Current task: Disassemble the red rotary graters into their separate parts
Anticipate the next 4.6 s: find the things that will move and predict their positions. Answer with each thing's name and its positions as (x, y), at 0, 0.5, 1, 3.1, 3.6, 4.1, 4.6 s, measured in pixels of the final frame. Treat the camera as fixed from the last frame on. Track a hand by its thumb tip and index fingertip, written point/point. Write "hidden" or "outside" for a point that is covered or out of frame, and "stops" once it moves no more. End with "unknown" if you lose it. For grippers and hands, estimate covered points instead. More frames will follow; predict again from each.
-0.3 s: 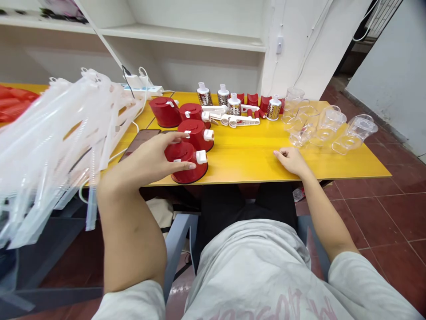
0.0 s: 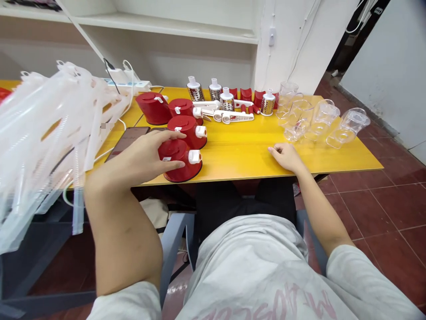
clear plastic grater housing: (298, 120) (298, 120) (298, 120) (260, 152) (253, 145) (258, 142) (259, 142)
left hand: (185, 159)/(183, 136) (181, 160)/(180, 133) (189, 149)/(186, 125) (252, 170)/(241, 130) (253, 165)/(247, 146) (195, 172)/(193, 147) (182, 170)/(181, 140)
right hand: (268, 148)/(279, 156) (268, 147)/(277, 156) (308, 124)/(326, 103) (269, 132)/(261, 141) (266, 131)/(259, 151) (271, 129)/(265, 142) (272, 128)/(264, 142)

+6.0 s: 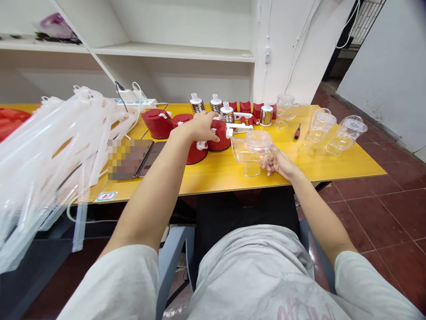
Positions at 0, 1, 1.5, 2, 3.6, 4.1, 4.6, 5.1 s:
clear plastic grater housing: (252, 152) (227, 137) (235, 148) (244, 154) (228, 154) stops
red food pusher: (258, 112) (255, 116) (253, 107) (250, 98) (245, 130) stops
left hand: (219, 140)/(220, 115) (237, 151)/(205, 124) (240, 167)/(217, 134) (244, 173)/(225, 137) (238, 171)/(217, 143) (238, 172)/(217, 142) stops
right hand: (268, 138)/(262, 154) (252, 101)/(255, 97) (249, 111)/(252, 105) (242, 95)/(245, 80) (245, 144)/(246, 121) (262, 143)/(255, 118) unknown

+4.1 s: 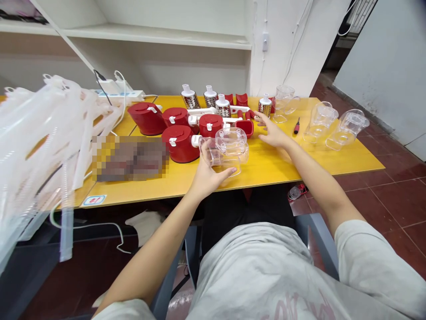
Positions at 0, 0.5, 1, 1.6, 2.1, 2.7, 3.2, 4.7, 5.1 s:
clear plastic grater housing: (226, 149) (227, 149) (229, 150) (231, 151) (233, 153) (244, 153) (248, 154) stops
red-handled screwdriver: (297, 127) (296, 126) (294, 126) (283, 142) (283, 147) (294, 127) (330, 117) (272, 107) (273, 108)
left hand: (237, 170)/(213, 138) (236, 169)/(212, 137) (239, 171)/(210, 137) (242, 174)/(211, 136) (238, 154)/(223, 127) (249, 161)/(229, 128) (247, 159)/(238, 144) stops

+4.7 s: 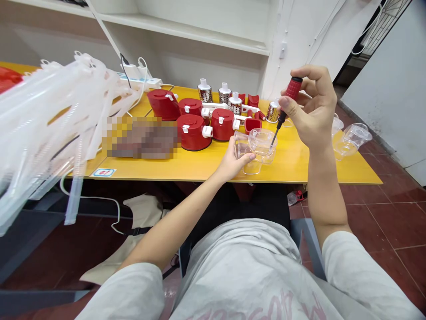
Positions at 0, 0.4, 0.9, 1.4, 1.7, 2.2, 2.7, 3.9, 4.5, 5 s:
red-handled screwdriver: (286, 106) (287, 106) (281, 105) (289, 107) (287, 108) (289, 109) (289, 110) (300, 123) (287, 103) (287, 104)
left hand: (256, 154)/(246, 142) (256, 154)/(245, 142) (255, 155)/(244, 142) (256, 155)/(244, 143) (256, 154)/(244, 143) (255, 154)/(245, 143) (255, 154)/(246, 143) (257, 163)/(248, 147) (252, 151)/(244, 136) (252, 151)/(244, 138)
right hand: (283, 101)/(287, 76) (289, 101)/(290, 76) (287, 103)/(280, 75) (292, 104)/(295, 79) (288, 106)/(294, 75) (292, 104)/(293, 79) (294, 100)/(291, 80) (298, 138)/(320, 98) (282, 116)/(279, 101) (286, 116)/(275, 100)

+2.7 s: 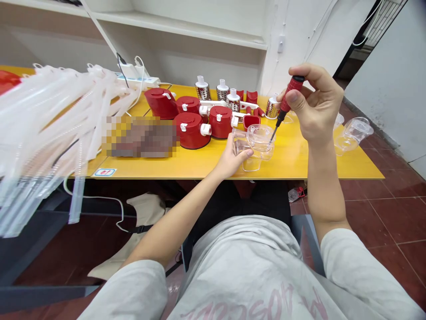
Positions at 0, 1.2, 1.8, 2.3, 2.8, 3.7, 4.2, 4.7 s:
red-handled screwdriver: (286, 104) (297, 118) (284, 97) (284, 99) (282, 97) (291, 106) (291, 106) (296, 109)
left hand: (253, 151)/(244, 140) (255, 160)/(246, 144) (251, 148)/(242, 134) (250, 148)/(242, 135) (250, 148)/(242, 135) (259, 161)/(250, 144) stops
right hand: (289, 94)/(287, 73) (295, 133)/(317, 91) (279, 112)/(276, 96) (283, 111)/(272, 95) (265, 130)/(270, 123) (276, 139)/(276, 138) (276, 139)/(276, 139) (277, 139)/(273, 139)

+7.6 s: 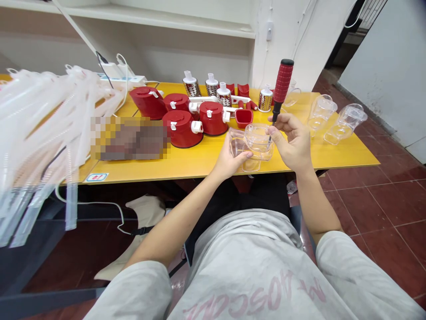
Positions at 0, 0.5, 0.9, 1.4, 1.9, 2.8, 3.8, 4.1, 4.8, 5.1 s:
red-handled screwdriver: (280, 92) (287, 97) (284, 95) (291, 98) (286, 96) (285, 97) (280, 93) (283, 93) stops
right hand: (268, 128)/(269, 119) (265, 131)/(268, 124) (266, 129)/(266, 120) (266, 128)/(269, 119) (267, 128)/(268, 115) (267, 127)/(278, 105) (266, 127)/(270, 124) (269, 125)/(266, 123) (263, 128)/(268, 127) (267, 126)/(264, 122)

